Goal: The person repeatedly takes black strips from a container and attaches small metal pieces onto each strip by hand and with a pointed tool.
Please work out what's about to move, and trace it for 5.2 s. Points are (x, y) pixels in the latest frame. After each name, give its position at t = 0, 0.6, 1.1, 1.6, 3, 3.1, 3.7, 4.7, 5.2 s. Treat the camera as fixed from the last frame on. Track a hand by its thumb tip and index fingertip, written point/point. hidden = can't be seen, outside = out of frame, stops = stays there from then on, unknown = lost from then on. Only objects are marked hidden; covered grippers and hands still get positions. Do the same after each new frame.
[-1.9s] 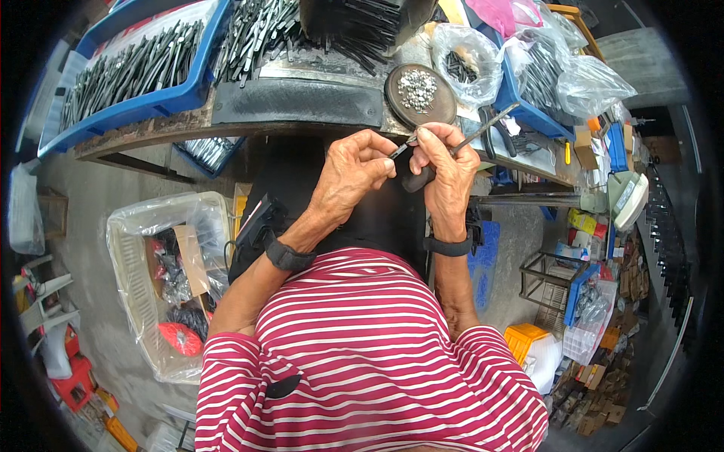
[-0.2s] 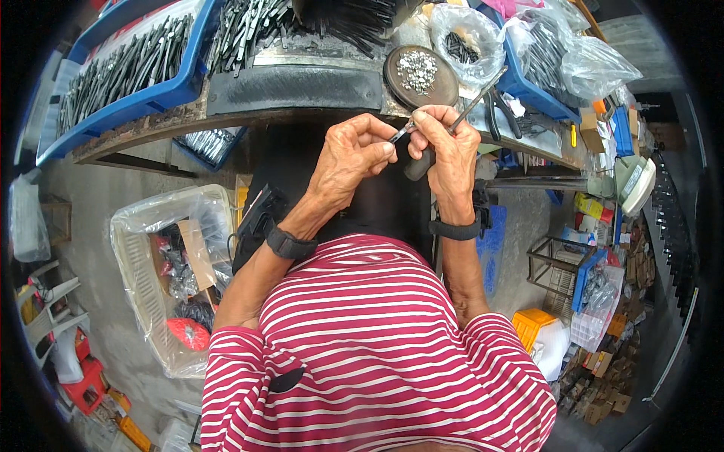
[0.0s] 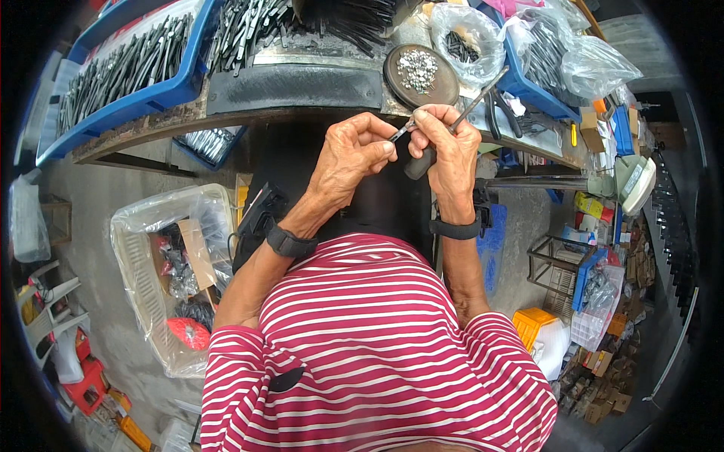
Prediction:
screwdriver with dark grey handle: (452, 127) (452, 129) (452, 131) (455, 133) (444, 142) (443, 142) (448, 130) (494, 46) (550, 32)
thin black strip: (397, 135) (396, 135) (395, 136) (395, 136) (395, 143) (394, 144) (396, 130) (375, 72) (376, 82)

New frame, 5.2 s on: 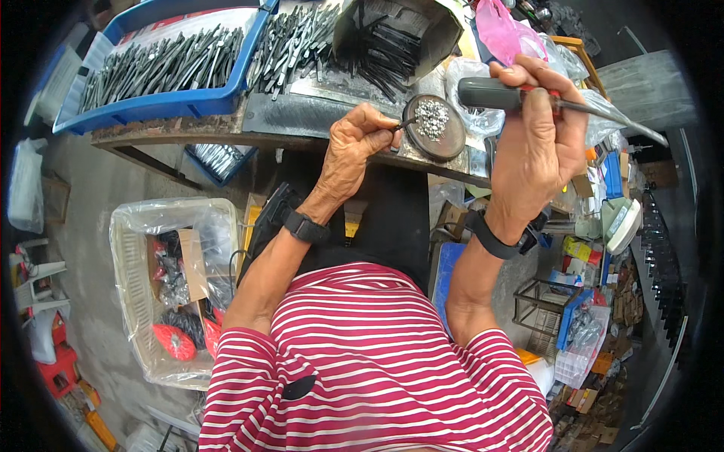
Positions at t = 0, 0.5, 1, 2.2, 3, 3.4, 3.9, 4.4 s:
screwdriver with dark grey handle: (549, 102) (487, 104) (480, 143) (443, 147) (431, 151) (438, 146) (455, 164) (451, 166)
thin black strip: (399, 127) (401, 129) (404, 129) (404, 152) (394, 153) (398, 154) (404, 152) (405, 150)
left hand: (393, 133)/(391, 128) (396, 139)/(394, 131) (402, 139)/(400, 128) (396, 163)/(397, 154) (387, 162)/(388, 154) (388, 162)/(393, 153) (394, 163)/(397, 153) (395, 161)/(397, 152)
right hand: (546, 87)/(543, 66) (456, 100)/(452, 87) (464, 137)/(461, 130) (431, 149)/(444, 137) (422, 148)/(429, 137) (426, 145)/(432, 142) (417, 157)/(419, 153) (410, 157)/(414, 151)

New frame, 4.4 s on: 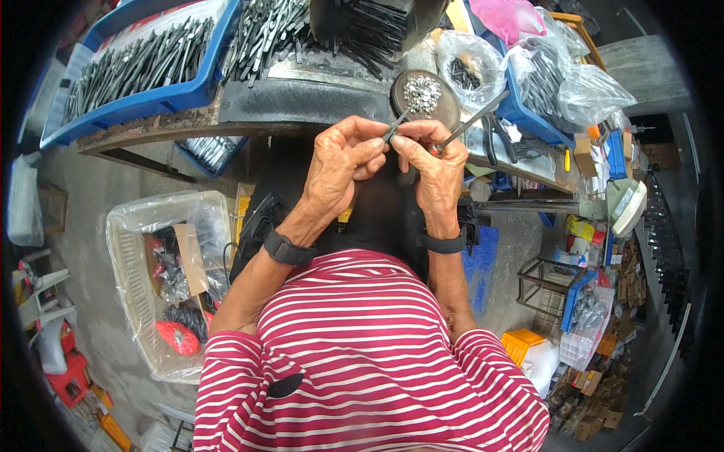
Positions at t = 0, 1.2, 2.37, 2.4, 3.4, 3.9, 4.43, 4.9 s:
screwdriver with dark grey handle: (443, 145) (436, 130) (432, 118) (431, 118) (427, 122) (431, 117) (420, 111) (417, 113)
thin black strip: (393, 129) (387, 132) (378, 108) (378, 108) (375, 111) (380, 111) (369, 106) (369, 101)
left hand: (382, 142)/(384, 132) (377, 144)/(382, 135) (369, 115)/(376, 107) (371, 116)/(377, 107) (369, 117)/(372, 108) (368, 117)/(373, 110) (361, 116)/(368, 107) (354, 113)/(362, 104)
right hand: (399, 137)/(403, 130) (391, 136)/(408, 116) (388, 108)/(401, 94) (388, 107)/(401, 93) (385, 113)/(388, 109) (386, 115)/(398, 105) (377, 109)/(390, 96) (376, 104)/(387, 91)

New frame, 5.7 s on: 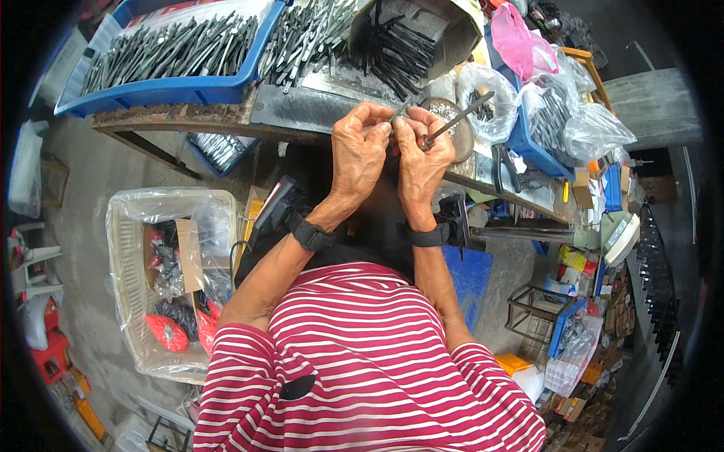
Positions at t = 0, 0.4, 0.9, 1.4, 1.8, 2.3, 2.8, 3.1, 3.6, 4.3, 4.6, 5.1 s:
screwdriver with dark grey handle: (431, 138) (430, 136) (428, 137) (420, 143) (425, 138) (436, 146) (433, 153) (430, 157) (436, 162) (468, 171) (476, 170) (443, 158)
thin black strip: (393, 119) (394, 113) (392, 114) (391, 132) (393, 129) (359, 99) hidden hidden hidden hidden hidden hidden
left hand: (389, 123)/(393, 116) (388, 122)/(390, 114) (386, 122)/(388, 112) (390, 132)/(394, 125) (392, 134)/(395, 129) (353, 109)/(354, 101) (307, 59)/(321, 41) (298, 46)/(306, 29) (334, 57)/(352, 43) (378, 89)/(390, 83) stops
right hand: (401, 118)/(408, 112) (406, 113)/(409, 109) (395, 122)/(402, 112) (400, 123)/(401, 130) (406, 120)/(396, 138) (414, 127)/(402, 141) (411, 139)/(401, 151) (408, 142)/(398, 155) (414, 147)/(404, 158) (452, 151)/(441, 157) (460, 153)/(452, 151) (437, 152)/(444, 140)

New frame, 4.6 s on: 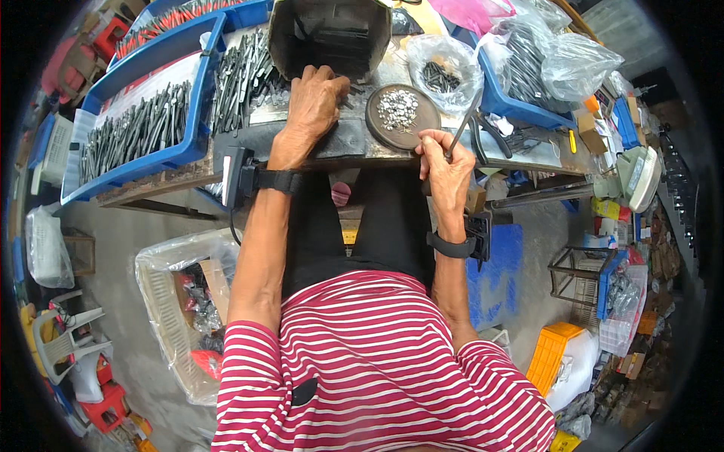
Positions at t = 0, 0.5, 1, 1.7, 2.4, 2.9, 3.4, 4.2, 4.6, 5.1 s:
screwdriver with dark grey handle: (450, 149) (413, 146) (406, 155) (423, 145) (425, 152) (414, 157) (412, 155) (413, 154) (415, 156) (419, 158)
thin black strip: hidden hidden (349, 100) (363, 154) (365, 157) (366, 158) (365, 157) (368, 159) stops
left hand: (333, 96)/(341, 93) (335, 96)/(343, 92) (334, 103)/(338, 98) (360, 158)/(366, 148) (362, 162)/(366, 153) (363, 165)/(366, 157) (361, 166)/(365, 158) (366, 167)/(365, 159) (371, 168)/(371, 161) (369, 171)/(372, 165)
right hand: (427, 137)/(419, 137) (405, 142)/(410, 128) (408, 156)/(406, 135) (405, 143)/(408, 140) (389, 148)/(385, 144) (380, 154)/(374, 143) (378, 153)/(377, 142) (381, 154)/(383, 139) (381, 155)/(385, 141) (386, 157)/(388, 143)

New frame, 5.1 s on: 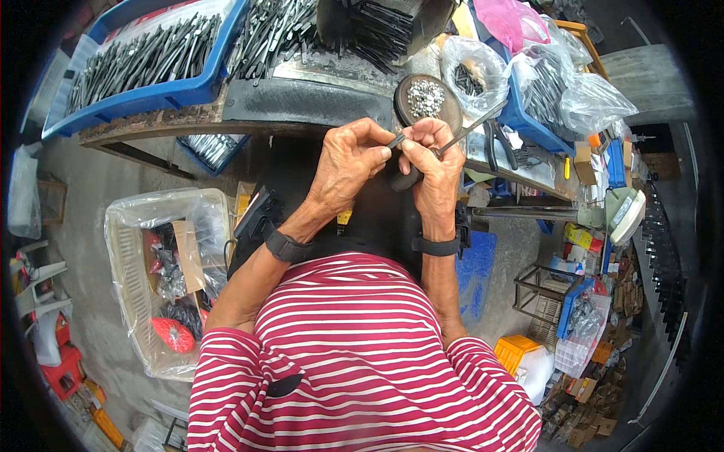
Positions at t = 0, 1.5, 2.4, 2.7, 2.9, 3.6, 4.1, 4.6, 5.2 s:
screwdriver with dark grey handle: (442, 149) (457, 151) (481, 82) (474, 85) (471, 84) (487, 86) (498, 98) (414, 140) (432, 150)
thin black strip: (394, 142) (392, 135) (388, 140) (389, 142) (390, 143) (392, 140) (389, 130) (379, 134) (391, 133)
left hand: (392, 151)/(395, 145) (390, 140)/(393, 136) (380, 143)/(388, 136) (381, 146)/(391, 141) (384, 147)/(392, 144) (387, 139)/(392, 132) (383, 133)/(388, 125) (371, 125)/(374, 114) (385, 138)/(388, 128)
right hand: (410, 141)/(415, 127) (427, 138)/(430, 120) (476, 88)/(477, 83) (467, 89)/(475, 84) (463, 90)/(470, 87) (474, 83)/(471, 86) (482, 89)/(478, 85) (394, 142)/(390, 137) (409, 141)/(401, 138)

